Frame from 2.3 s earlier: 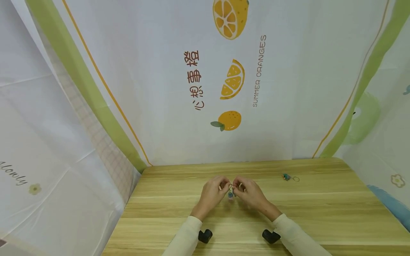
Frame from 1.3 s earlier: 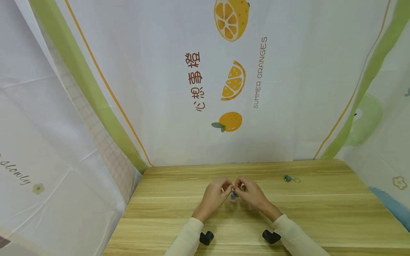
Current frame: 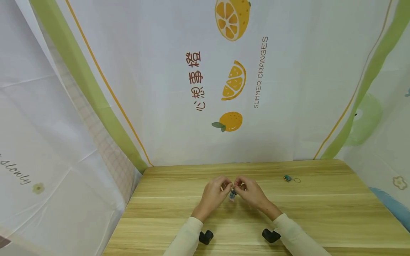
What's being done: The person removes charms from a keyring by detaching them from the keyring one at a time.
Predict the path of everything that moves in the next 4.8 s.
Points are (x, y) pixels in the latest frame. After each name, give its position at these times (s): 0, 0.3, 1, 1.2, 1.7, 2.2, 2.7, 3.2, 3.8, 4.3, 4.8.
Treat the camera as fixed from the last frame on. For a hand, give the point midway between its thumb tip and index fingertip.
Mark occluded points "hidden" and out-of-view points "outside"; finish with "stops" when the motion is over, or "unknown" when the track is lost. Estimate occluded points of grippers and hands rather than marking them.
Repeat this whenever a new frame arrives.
dark blue charm with ring: (234, 193) (234, 192) (232, 190) (232, 189) (233, 190) (233, 190) (233, 188) (234, 187) (241, 189) (249, 186) (258, 185)
right hand: (231, 188) (231, 189) (231, 187) (231, 186) (231, 188) (230, 188) (231, 186) (233, 185) (239, 182) (249, 180) (258, 179)

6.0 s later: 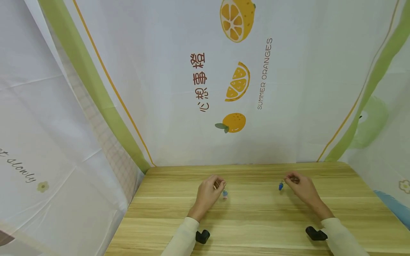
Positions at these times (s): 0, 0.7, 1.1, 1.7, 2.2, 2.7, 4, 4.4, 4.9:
keyring with pale blue and pink charm: (225, 193) (225, 193) (225, 193) (225, 193) (226, 193) (226, 194) (238, 191) stops
dark blue charm with ring: (281, 186) (290, 188) (292, 188) (299, 191) stops
left hand: (222, 183) (222, 184) (222, 184) (222, 184) (222, 184) (223, 184) (234, 181) stops
right hand: (282, 178) (291, 181) (296, 181) (304, 183) (311, 185) (311, 186) (248, 184) (236, 187) (237, 187)

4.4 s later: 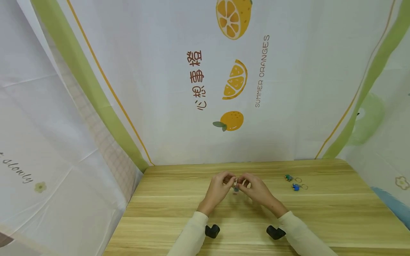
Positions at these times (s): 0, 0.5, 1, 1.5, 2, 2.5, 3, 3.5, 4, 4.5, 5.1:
keyring with pale blue and pink charm: (236, 188) (237, 188) (238, 188) (240, 191) (240, 192) (240, 193) stops
left hand: (234, 179) (233, 180) (233, 181) (231, 182) (230, 184) (230, 187) (232, 190) (231, 187) stops

